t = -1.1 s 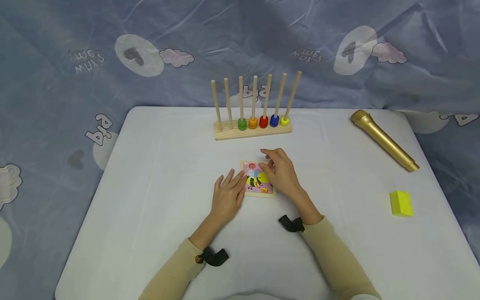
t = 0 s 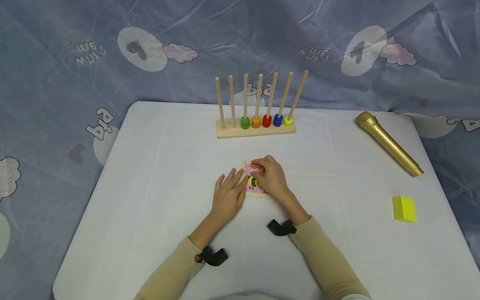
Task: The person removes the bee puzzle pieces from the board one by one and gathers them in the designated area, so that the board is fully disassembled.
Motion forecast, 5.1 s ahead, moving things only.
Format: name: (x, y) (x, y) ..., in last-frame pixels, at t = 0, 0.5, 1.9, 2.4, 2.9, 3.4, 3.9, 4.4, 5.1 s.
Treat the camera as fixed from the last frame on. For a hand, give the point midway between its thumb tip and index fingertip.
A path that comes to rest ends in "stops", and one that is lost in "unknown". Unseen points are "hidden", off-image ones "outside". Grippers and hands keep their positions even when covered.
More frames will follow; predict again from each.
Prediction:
pink corner puzzle piece with red spot: (251, 167) (251, 167) (249, 165) (295, 151) (303, 152) stops
right hand: (257, 168) (257, 168) (260, 161) (304, 146) (313, 148) (313, 149) (311, 148) (279, 159) (269, 164)

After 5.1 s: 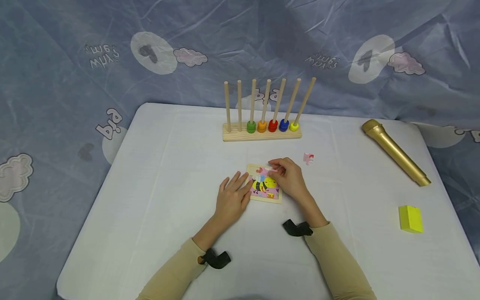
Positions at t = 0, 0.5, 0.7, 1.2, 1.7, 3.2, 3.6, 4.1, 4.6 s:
pink edge puzzle piece with red marks: (265, 172) (264, 172) (264, 171) (265, 171) (264, 171) (312, 153) (322, 159) stops
right hand: (274, 168) (273, 169) (273, 170) (272, 172) (272, 172) (323, 151) (334, 155) (332, 157) (330, 156)

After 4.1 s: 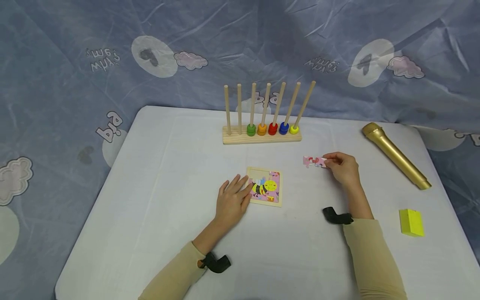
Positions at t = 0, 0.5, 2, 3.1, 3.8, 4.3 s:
right hand: (332, 159) (330, 159) (322, 160) (281, 174) stops

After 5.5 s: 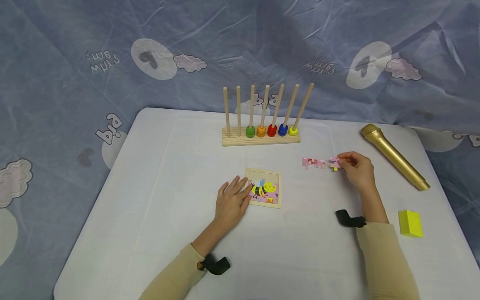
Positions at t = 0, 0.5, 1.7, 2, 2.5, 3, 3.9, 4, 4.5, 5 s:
right hand: (345, 159) (341, 161) (340, 161) (341, 159) (315, 162) (272, 172) (262, 184) stops

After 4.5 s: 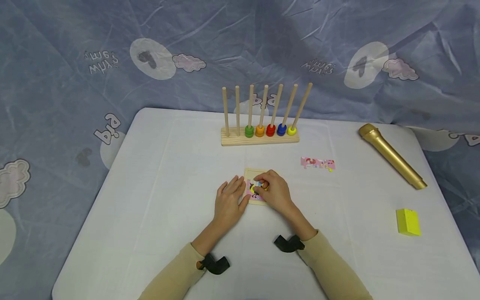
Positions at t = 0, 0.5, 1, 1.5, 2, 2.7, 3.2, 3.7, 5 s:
puzzle piece with bee tail: (252, 186) (252, 187) (258, 179) (302, 170) (307, 170) stops
right hand: (260, 185) (261, 184) (268, 176) (311, 166) (318, 169) (318, 170) (318, 171) (318, 173) (269, 184)

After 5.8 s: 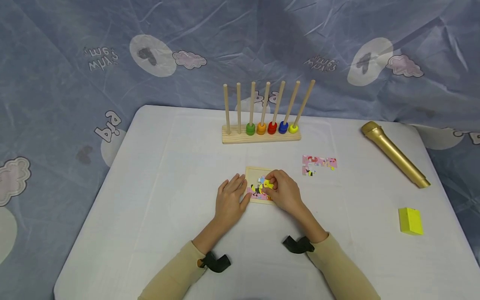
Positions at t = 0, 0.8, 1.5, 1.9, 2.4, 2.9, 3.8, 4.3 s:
puzzle piece with bee stripes and blue wing: (263, 184) (263, 184) (297, 173) (322, 170) (320, 171) stops
right hand: (270, 186) (270, 184) (307, 170) (334, 167) stops

